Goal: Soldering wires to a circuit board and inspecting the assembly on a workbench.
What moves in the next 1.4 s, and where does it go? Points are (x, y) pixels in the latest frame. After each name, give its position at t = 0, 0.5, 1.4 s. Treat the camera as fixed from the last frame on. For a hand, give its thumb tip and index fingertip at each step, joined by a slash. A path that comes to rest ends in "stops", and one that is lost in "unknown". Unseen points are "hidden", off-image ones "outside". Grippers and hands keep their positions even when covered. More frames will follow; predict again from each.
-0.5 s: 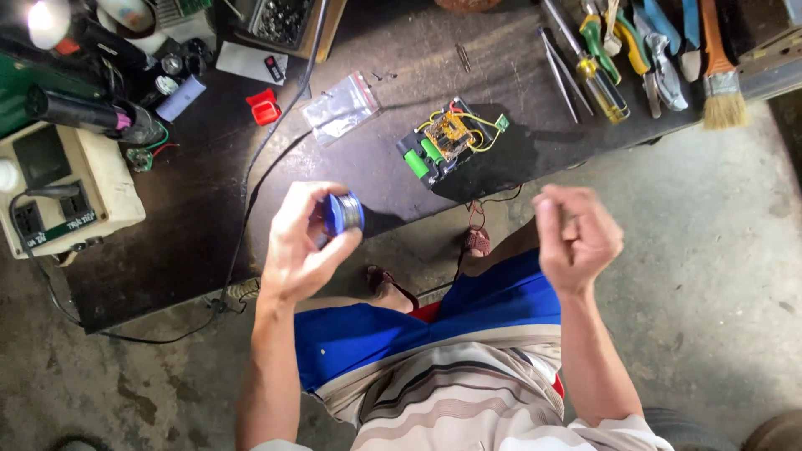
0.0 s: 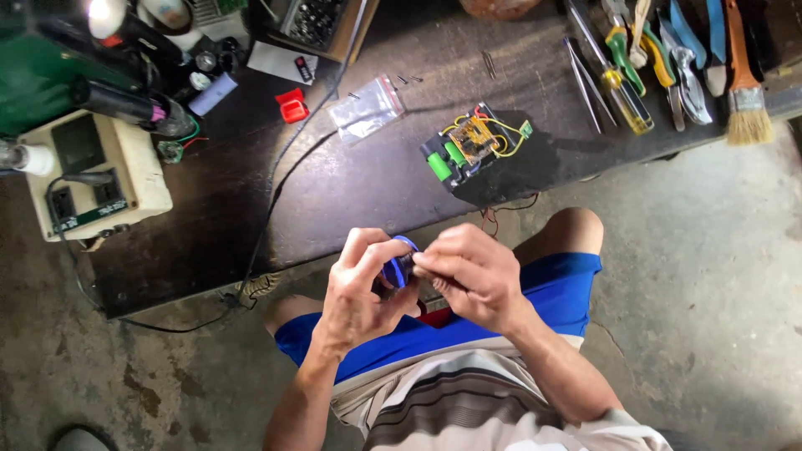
blue spool of solder wire: (399, 262) (285, 157) outside
left hand: (414, 276)/(410, 249) (318, 168)/(306, 159) (373, 160)/(368, 139)
right hand: (419, 268)/(416, 263) (405, 285)/(400, 266) (503, 245)/(502, 237)

